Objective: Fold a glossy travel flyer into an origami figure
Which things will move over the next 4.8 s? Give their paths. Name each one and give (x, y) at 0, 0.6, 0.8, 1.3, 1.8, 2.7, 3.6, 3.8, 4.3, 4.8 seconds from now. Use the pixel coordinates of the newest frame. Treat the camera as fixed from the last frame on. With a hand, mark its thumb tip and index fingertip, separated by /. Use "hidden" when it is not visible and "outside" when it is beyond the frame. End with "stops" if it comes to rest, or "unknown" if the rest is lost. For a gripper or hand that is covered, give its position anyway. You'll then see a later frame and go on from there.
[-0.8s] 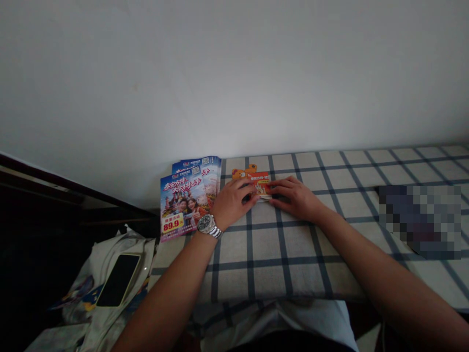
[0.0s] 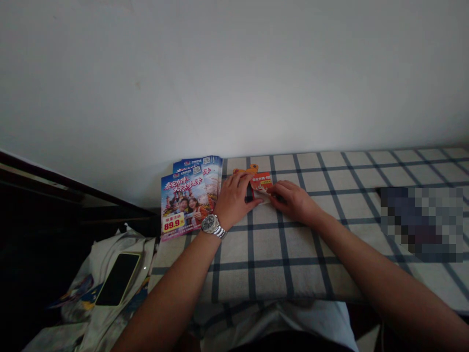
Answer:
folded red and white glossy flyer: (257, 187) (265, 184) (268, 184) (265, 187) (264, 188) (263, 188) (267, 189) stops
left hand: (262, 200)/(256, 175) (260, 200)/(261, 179) (257, 197)/(265, 183) (255, 201)/(274, 194) (265, 205)/(271, 197) (267, 207)/(267, 200) (273, 213)/(275, 207) stops
right hand: (272, 198)/(266, 195) (281, 195)/(273, 182) (282, 194)/(278, 185) (281, 198)/(274, 189) (279, 201)/(273, 191) (285, 199)/(278, 198) (279, 188)/(281, 185) (278, 188)/(281, 185) (277, 187)/(280, 185) (283, 199)/(275, 193)

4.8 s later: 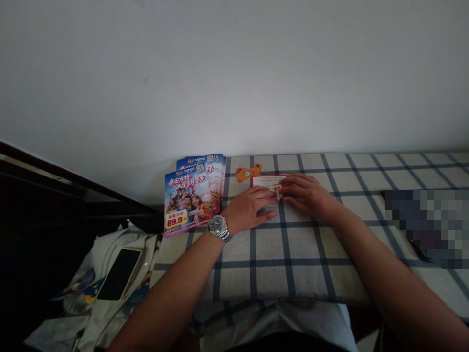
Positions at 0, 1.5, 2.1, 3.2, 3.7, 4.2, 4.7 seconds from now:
left hand: (276, 214)/(279, 204) (272, 216)/(278, 203) (270, 212)/(278, 203) (265, 209)/(277, 205) (265, 211)/(277, 206) stops

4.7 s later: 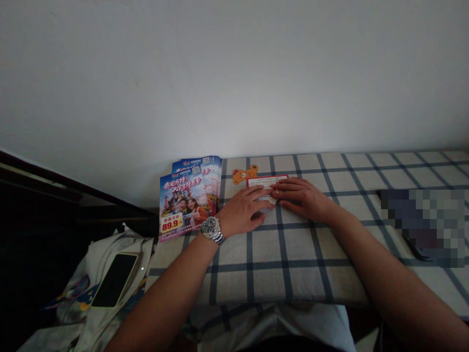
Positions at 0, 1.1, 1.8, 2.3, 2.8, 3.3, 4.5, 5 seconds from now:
right hand: (282, 203)/(270, 196) (278, 199)/(280, 196) (280, 199)/(282, 201) (286, 186)/(290, 190) (291, 180)/(295, 184) (282, 195)/(286, 197) (277, 205)/(281, 203) (281, 193)/(284, 195)

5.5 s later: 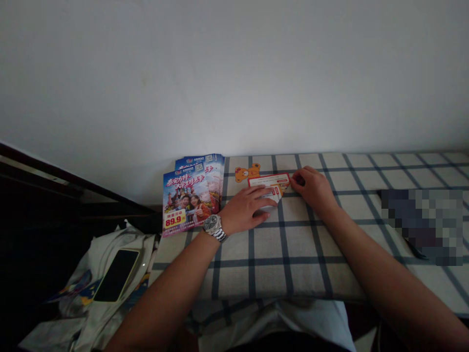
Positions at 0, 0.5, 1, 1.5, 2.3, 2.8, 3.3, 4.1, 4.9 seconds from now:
left hand: (269, 215)/(276, 207) (269, 216)/(276, 208) (268, 216)/(277, 208) (270, 217)/(276, 209) (267, 214)/(275, 208) (264, 211)/(276, 206) (263, 208)/(273, 203) (265, 198)/(264, 185) (267, 202)/(271, 195)
right hand: (292, 180)/(294, 183) (287, 187)/(290, 189) (283, 193)/(288, 195) (290, 182)/(294, 184) (282, 195)/(276, 193) (281, 199)/(274, 196) stops

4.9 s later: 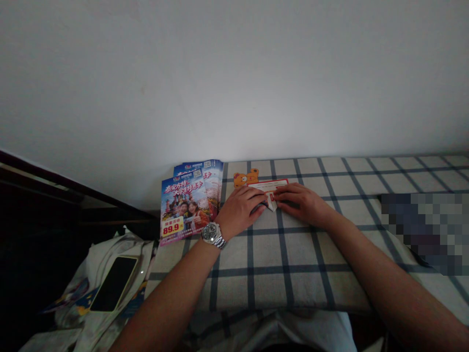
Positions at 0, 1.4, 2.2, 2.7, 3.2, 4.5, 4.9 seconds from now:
left hand: (266, 207)/(271, 200) (267, 212)/(275, 199) (268, 212)/(274, 198) (268, 213)/(275, 198) (265, 215)/(272, 207) (266, 218)/(275, 209) (266, 217)/(276, 210)

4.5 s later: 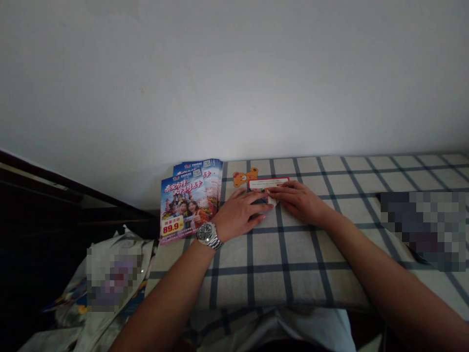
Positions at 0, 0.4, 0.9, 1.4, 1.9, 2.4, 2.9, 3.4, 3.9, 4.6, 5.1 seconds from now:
right hand: (281, 202)/(267, 197) (281, 202)/(268, 197) (280, 202)/(267, 197) (277, 204)/(269, 198) (272, 205)/(269, 198) (271, 206)/(270, 197) (274, 207)/(269, 198) (278, 202)/(267, 197) stops

